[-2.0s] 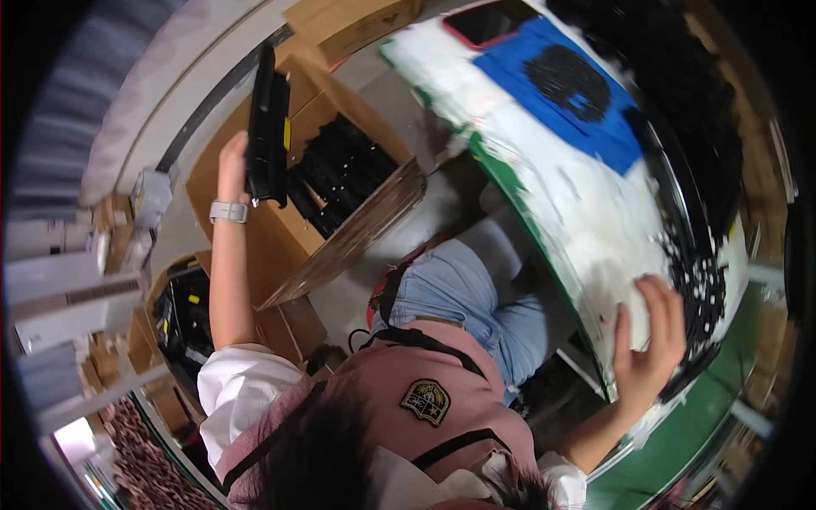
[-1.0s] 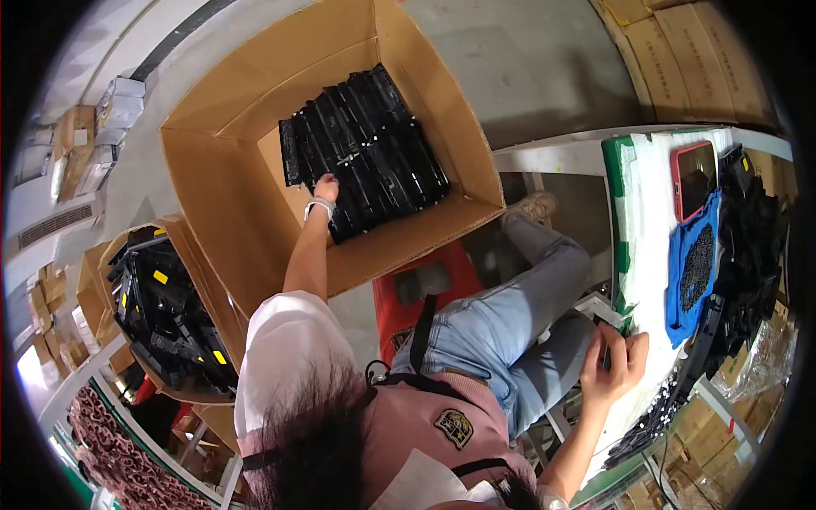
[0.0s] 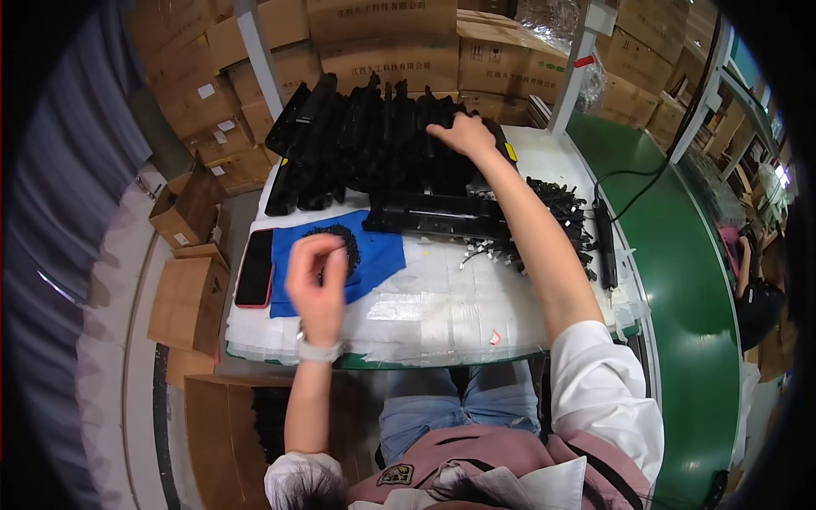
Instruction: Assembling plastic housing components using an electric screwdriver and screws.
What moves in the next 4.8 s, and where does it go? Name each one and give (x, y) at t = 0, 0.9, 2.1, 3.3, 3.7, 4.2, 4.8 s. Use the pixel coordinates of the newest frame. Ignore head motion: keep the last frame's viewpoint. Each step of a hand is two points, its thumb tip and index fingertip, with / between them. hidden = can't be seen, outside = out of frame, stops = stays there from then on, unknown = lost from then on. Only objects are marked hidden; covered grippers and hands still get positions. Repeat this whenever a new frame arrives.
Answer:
black plastic housing shell: (436, 215) (462, 317) (469, 330) (470, 339) stops
black plastic housing shell: (446, 143) (465, 201) (475, 275) stops
black electric screwdriver: (606, 245) (606, 245) (606, 245) (636, 263) (641, 331) (651, 332) (663, 359)
left hand: (339, 257)/(335, 247) (436, 344)/(445, 332) (453, 350)/(454, 335) (445, 294)/(443, 282) (518, 347)/(528, 336) (554, 319)/(556, 302) (589, 248)/(591, 243)
right hand: (434, 133)/(456, 124) (534, 242)/(524, 225) (564, 208)/(572, 224) (671, 269)/(652, 198) (687, 348)/(687, 298) (695, 328)/(686, 298) (692, 362)/(688, 335)

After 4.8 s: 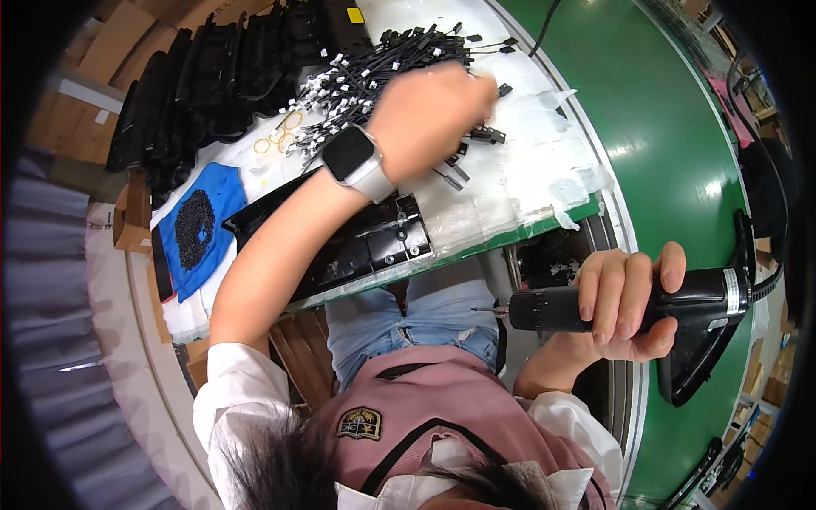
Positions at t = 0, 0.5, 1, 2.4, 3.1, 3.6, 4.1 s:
black electric screwdriver: (625, 303) (606, 296) (498, 299) (227, 239) (267, 260) (228, 250) (190, 249)
black cable with white connector: (491, 99) (381, 100) (260, 123) (263, 225) (272, 239) stops
left hand: (473, 106)/(476, 98) outside (252, 136)/(249, 120) (316, 225)/(304, 225) (199, 229)/(191, 233) (197, 221)/(201, 222) (241, 254)/(254, 245)
right hand: (673, 335)/(674, 273) (657, 322)/(659, 254) (577, 371)/(592, 262) (230, 288)/(218, 240) (284, 319)/(261, 234) (230, 306)/(218, 209) (167, 326)/(145, 207)

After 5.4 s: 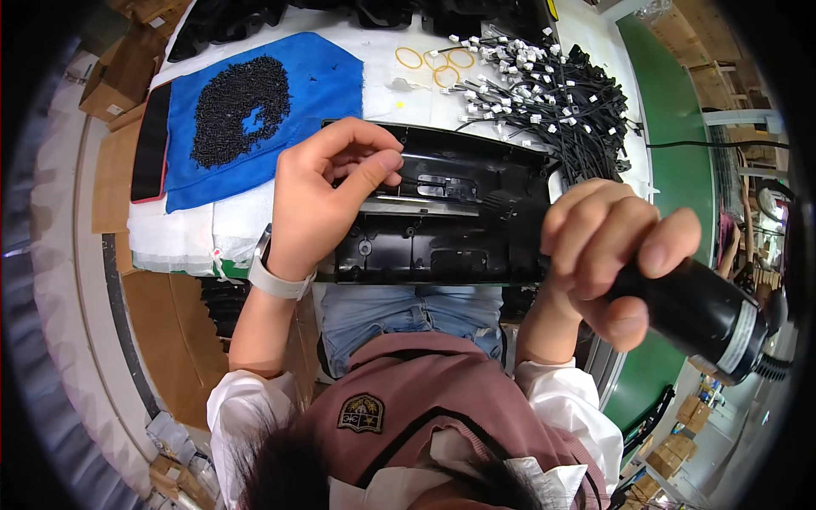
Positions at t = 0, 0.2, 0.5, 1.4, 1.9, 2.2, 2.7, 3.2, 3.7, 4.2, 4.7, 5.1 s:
black electric screwdriver: (637, 278) (612, 264) (600, 249) (579, 269) (651, 312) (657, 345) (660, 390) (656, 392) (649, 390) (618, 388) (578, 375) (570, 361)
black cable with white connector: hidden hidden hidden hidden hidden hidden (612, 213) (666, 161) (618, 120) (329, 239) (323, 227) (327, 223)
left hand: (395, 155)/(396, 150) (402, 163)/(403, 154) (406, 170)/(408, 157) (410, 171)/(417, 161) (468, 283)/(484, 271) (497, 318)/(514, 297) (586, 223)/(597, 221) (651, 133)/(651, 126) (586, 71)/(615, 66) (440, 274)/(462, 262) (444, 283)/(454, 272) (447, 279)/(453, 275)
right hand: (625, 336)/(663, 255) (587, 347)/(626, 243) (579, 342)/(610, 231) (487, 290)/(530, 235) (708, 370)/(723, 323) (691, 400)/(713, 362) (659, 437)/(681, 414) (653, 433)/(674, 412) (651, 433)/(674, 408) (627, 464)/(657, 428) (550, 449)/(593, 418) (536, 424)/(576, 389)

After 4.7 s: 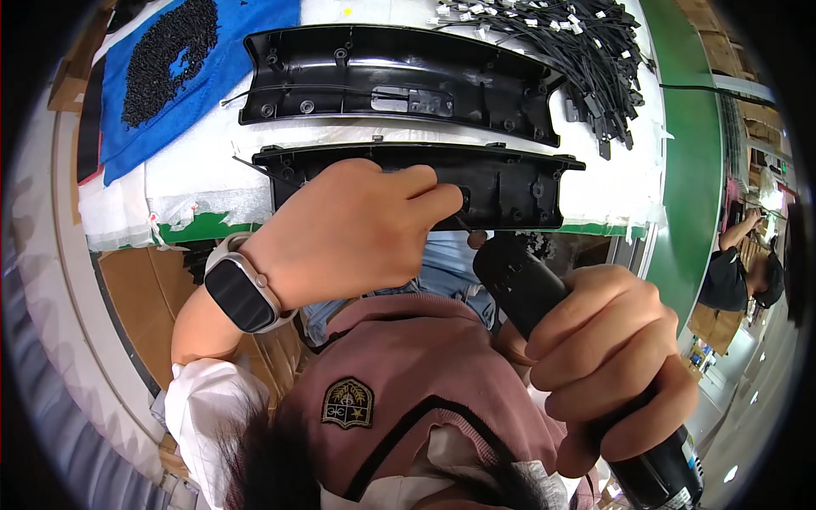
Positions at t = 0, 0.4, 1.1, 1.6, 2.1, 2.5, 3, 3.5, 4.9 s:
black plastic housing shell: (427, 185) (427, 185) (427, 185) (427, 185) (427, 185) (427, 185) (427, 185) (427, 185) (426, 81)
black plastic housing shell: (402, 80) (402, 80) (402, 80) (402, 80) (402, 80) (402, 80) (402, 80) (402, 80) (423, 101)
black electric screwdriver: (597, 370) (595, 360) (623, 380) (635, 373) (673, 343) (654, 343) (629, 350) (580, 376) (708, 230)
black cable with white connector: (261, 171) (266, 165) (279, 180) (274, 180) (274, 180) (274, 180) (274, 180) (274, 180) hidden
left hand: (414, 228)/(427, 213) (417, 223)/(425, 218) (417, 187)/(419, 181) (169, 34)/(158, 42) (381, 195)/(377, 179) (435, 283)/(439, 269) (435, 275)/(437, 214) (400, 226)/(408, 215) (376, 91)/(392, 18)
right hand: (550, 469)/(612, 440) (533, 446)/(598, 407) (560, 452)/(624, 415) (597, 459)/(646, 405) (699, 447)/(741, 387) (691, 442)/(729, 388) (650, 457)/(697, 410) (522, 462)/(564, 423) (689, 210)/(708, 180)

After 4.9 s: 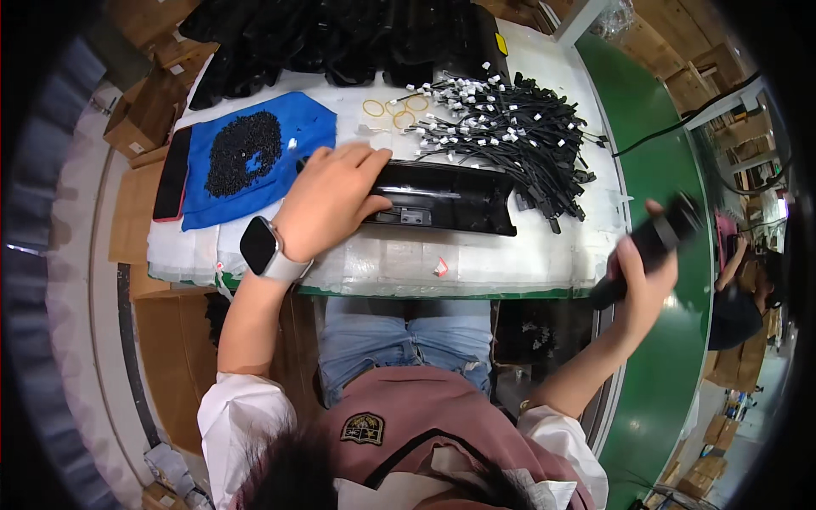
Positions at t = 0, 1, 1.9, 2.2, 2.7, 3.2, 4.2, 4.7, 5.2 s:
black plastic housing shell: (411, 195) (245, 375) hidden hidden hidden hidden hidden hidden hidden
black plastic housing shell: (414, 210) (251, 366) hidden hidden hidden hidden hidden hidden hidden
black electric screwdriver: (644, 251) hidden hidden (609, 212) stops
black plastic housing shell: hidden hidden hidden hidden (444, 9) (423, 26) (398, 189) (408, 191) (408, 191)
black plastic housing shell: hidden hidden hidden hidden hidden (426, 37) (419, 255) (427, 251) (427, 251)
left hand: (377, 203)/(383, 156) (253, 376)/(254, 378) (307, 355)/(310, 358) (223, 334)/(225, 328) (256, 179)/(257, 172) (346, 154)/(349, 148) (352, 280)/(343, 222) (245, 156)/(237, 156) (244, 137)/(240, 141)
right hand: (616, 241)/(636, 212) (265, 248)/(257, 239) (267, 255)/(258, 248) (249, 267)/(244, 258) (407, 35)/(420, 17) (441, 3)/(453, 16) (457, 245)/(446, 208) (581, 199)/(586, 187) (600, 213)/(622, 207)

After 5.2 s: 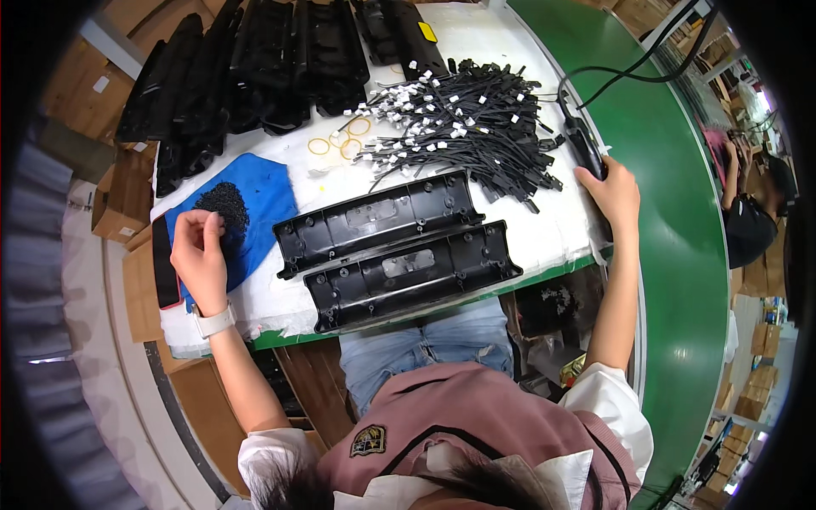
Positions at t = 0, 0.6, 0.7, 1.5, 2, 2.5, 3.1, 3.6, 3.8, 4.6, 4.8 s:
black electric screwdriver: (592, 172) (638, 267) (636, 274) (635, 292) (646, 302) (650, 322) (642, 306) (634, 301) (629, 302) (389, 114) (331, 113)
black cable with white connector: hidden hidden hidden hidden hidden (556, 184) (346, 89) (347, 73) (350, 83) (372, 218) (372, 217)
left hand: (212, 214)/(210, 219) (473, 295)/(483, 278) (471, 302)/(481, 285) (485, 310)/(493, 295) (506, 321)/(516, 303) (537, 191)/(540, 186) (342, 89)/(336, 68) (350, 78)/(354, 81) (348, 89)/(348, 84) (369, 223)/(356, 217) (369, 228)/(356, 222)
right hand: (582, 172)/(604, 159) (703, 289)/(694, 214) (700, 289)/(689, 230) (694, 302)/(690, 250) (690, 314)/(684, 271) (692, 334)/(687, 299) (684, 312)/(675, 276) (672, 311)/(663, 265) (665, 313)/(657, 267) (442, 128)/(407, 59) (339, 126)/(332, 83)

